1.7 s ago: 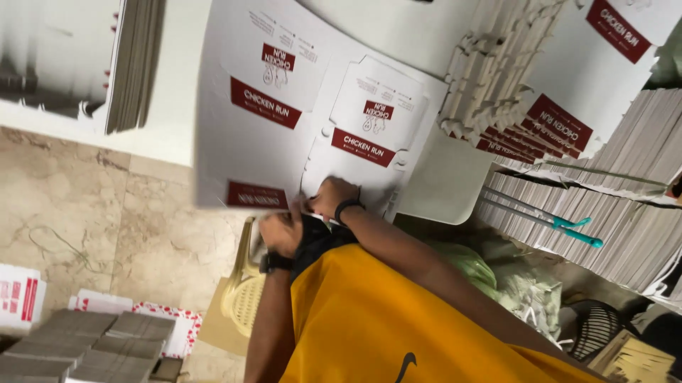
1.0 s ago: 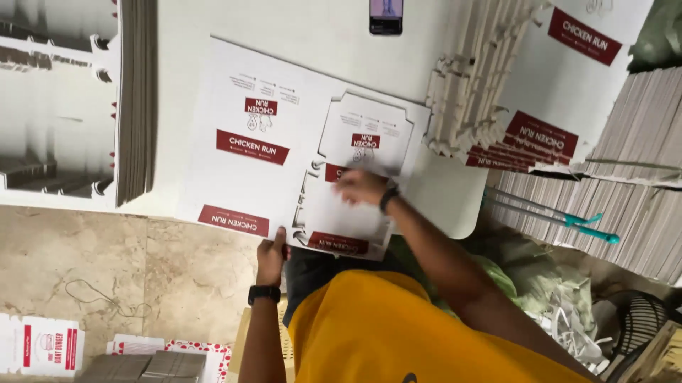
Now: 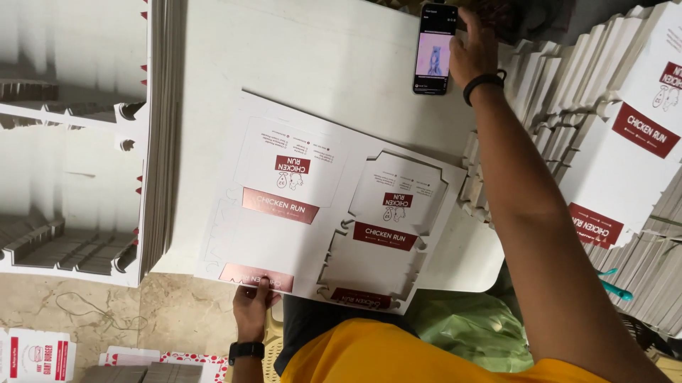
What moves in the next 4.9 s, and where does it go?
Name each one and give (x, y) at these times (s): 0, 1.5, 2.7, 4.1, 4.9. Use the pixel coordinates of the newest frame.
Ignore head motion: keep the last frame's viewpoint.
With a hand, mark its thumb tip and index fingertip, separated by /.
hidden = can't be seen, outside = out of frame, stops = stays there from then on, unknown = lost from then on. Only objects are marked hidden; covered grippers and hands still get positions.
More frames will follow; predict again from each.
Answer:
white die-cut cardboard frame: (334, 211) (331, 221) (336, 226) (324, 226) (332, 233)
Chicken Run box blank stack: (279, 207) (278, 222) (277, 226) (278, 223) (269, 228)
left hand: (266, 279)/(267, 283) (321, 160)/(319, 122) (317, 240)/(318, 187) (246, 164)/(214, 143) (246, 158)/(234, 154)
right hand: (459, 41)/(461, 12) (337, 200)/(340, 188) (350, 177)/(324, 186) (331, 207)/(325, 193) (238, 181)/(248, 198)

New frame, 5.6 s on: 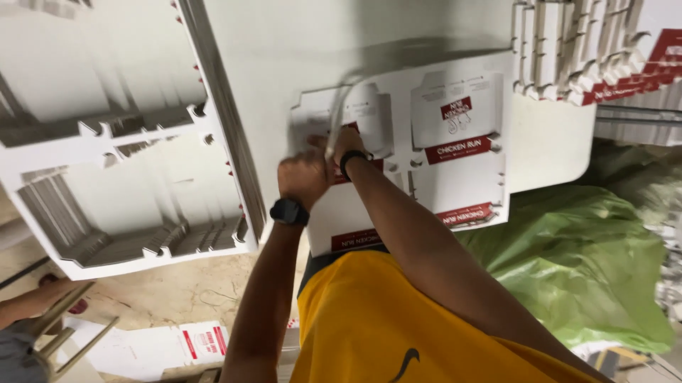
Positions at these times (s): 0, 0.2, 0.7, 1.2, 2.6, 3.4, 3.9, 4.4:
white die-cut cardboard frame: (403, 162) (405, 164) (403, 153) (404, 148) (405, 144) stops
Chicken Run box blank stack: (350, 173) (351, 176) (352, 169) (352, 165) (352, 158) (349, 163) (347, 165) (346, 168)
left hand: (321, 143)/(316, 155) (309, 132)/(302, 132) (289, 131)/(311, 154) (299, 138)/(307, 167) (324, 217)/(300, 204) (317, 212)/(310, 216) (325, 225)/(304, 239) (342, 222)/(340, 230)
right hand: (325, 143)/(334, 148) (311, 140)/(319, 152) (314, 178)/(329, 186) (316, 174)/(330, 182) (330, 184)/(337, 195) (315, 222)/(331, 221) (318, 221)/(335, 223) (334, 241)/(358, 239)

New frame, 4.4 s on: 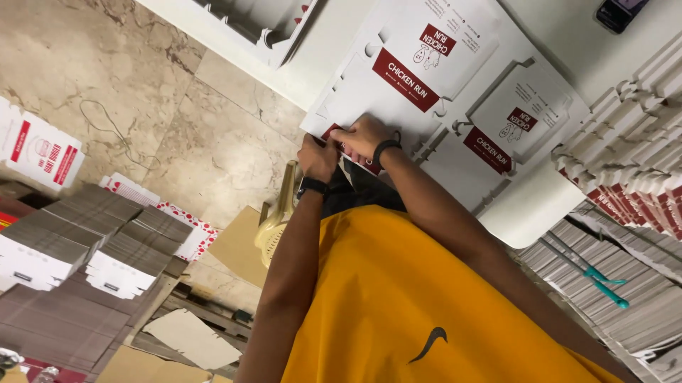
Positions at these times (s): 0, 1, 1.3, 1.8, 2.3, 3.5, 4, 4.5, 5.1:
left hand: (331, 138)/(321, 144) (348, 159)/(343, 166) (353, 148)/(340, 158) (363, 159)/(359, 168) (354, 150)/(349, 157) (323, 121)/(310, 127) (320, 123)/(306, 119) (330, 130)/(315, 129) (320, 128)/(296, 117)
right hand: (332, 138)/(350, 156) (353, 152)/(363, 157) (360, 150)/(372, 153) (374, 163)/(373, 99) (368, 142)/(372, 97) (326, 106)/(360, 75) (350, 114)/(352, 67) (352, 102)/(350, 68) (344, 117)/(357, 89)

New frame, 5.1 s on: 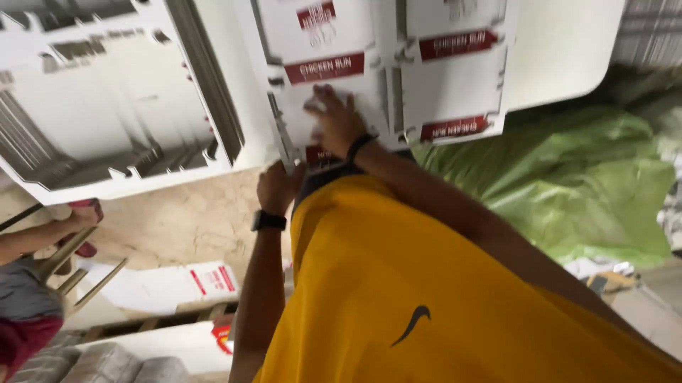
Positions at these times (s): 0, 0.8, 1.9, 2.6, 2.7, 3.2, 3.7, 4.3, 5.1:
white die-cut cardboard frame: (388, 57) (376, 63) (382, 64) (391, 59) (391, 60) (388, 55) (384, 59) (390, 55) (446, 84)
left hand: (306, 170)/(288, 173) (372, 149)/(376, 88) (366, 147)/(368, 94) (288, 107)/(276, 63) (285, 103)/(275, 63) (271, 84)/(281, 50) (281, 96)/(278, 68) (274, 93)/(277, 63) (372, 181)/(427, 135)
right hand: (320, 141)/(309, 113) (394, 145)/(374, 157) (388, 143)/(383, 162) (407, 138)/(392, 160) (406, 137)/(392, 160) (401, 137)/(387, 162) (402, 139)/(386, 161) (395, 156)/(392, 168) (497, 72)/(491, 36)

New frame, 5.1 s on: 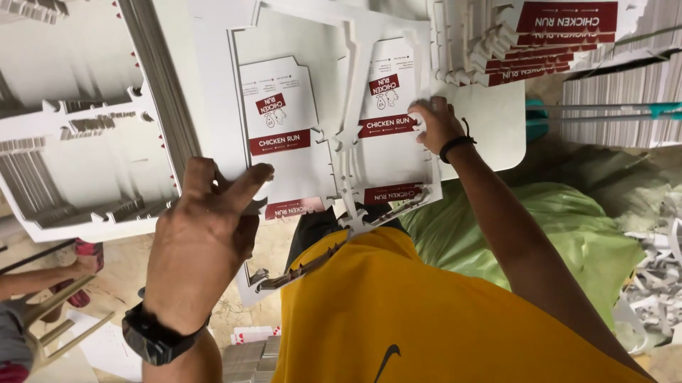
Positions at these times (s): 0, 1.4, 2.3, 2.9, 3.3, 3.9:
white die-cut cardboard frame: (343, 144) (115, 276) (25, 135) (74, 115) (65, 115) (50, 125)
left hand: (223, 205)/(264, 171) outside (22, 289)/outside (125, 214)/(101, 210) (126, 218)/(108, 210) (140, 254)/(104, 256)
right hand: (422, 140)/(411, 111) (281, 157)/(246, 134) outside outside outside (299, 153)/(300, 152)

